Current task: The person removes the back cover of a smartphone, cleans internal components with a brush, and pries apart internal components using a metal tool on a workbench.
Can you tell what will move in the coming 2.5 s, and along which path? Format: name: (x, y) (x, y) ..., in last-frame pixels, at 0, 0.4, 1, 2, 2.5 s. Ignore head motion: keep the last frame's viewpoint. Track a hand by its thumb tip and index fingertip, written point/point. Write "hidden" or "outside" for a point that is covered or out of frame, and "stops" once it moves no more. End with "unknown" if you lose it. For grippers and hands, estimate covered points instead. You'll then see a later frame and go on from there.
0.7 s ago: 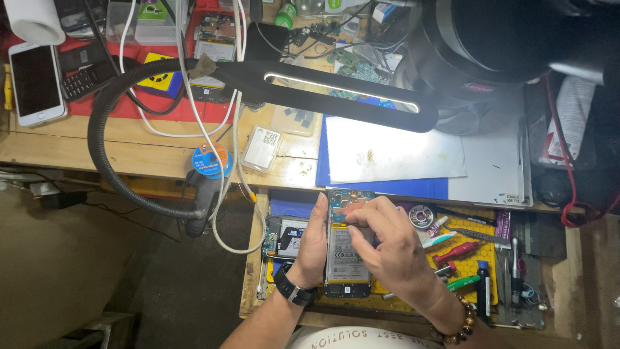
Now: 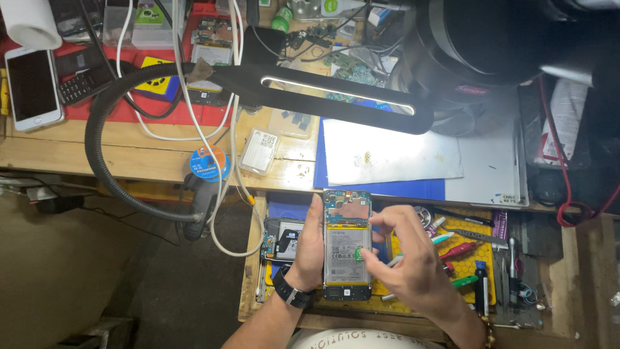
opened smartphone with exposed battery and copper shield: (347, 244) (349, 246) (359, 252) (363, 250) (365, 266)
left hand: (313, 198)/(370, 210) (315, 201)/(371, 212) (323, 216)/(370, 212) (320, 221)/(374, 215) (322, 244)/(367, 233)
right hand: (361, 254)/(368, 220) (361, 261)/(375, 231) (385, 251)/(393, 247) (394, 254)/(402, 250) (392, 271)/(402, 264)

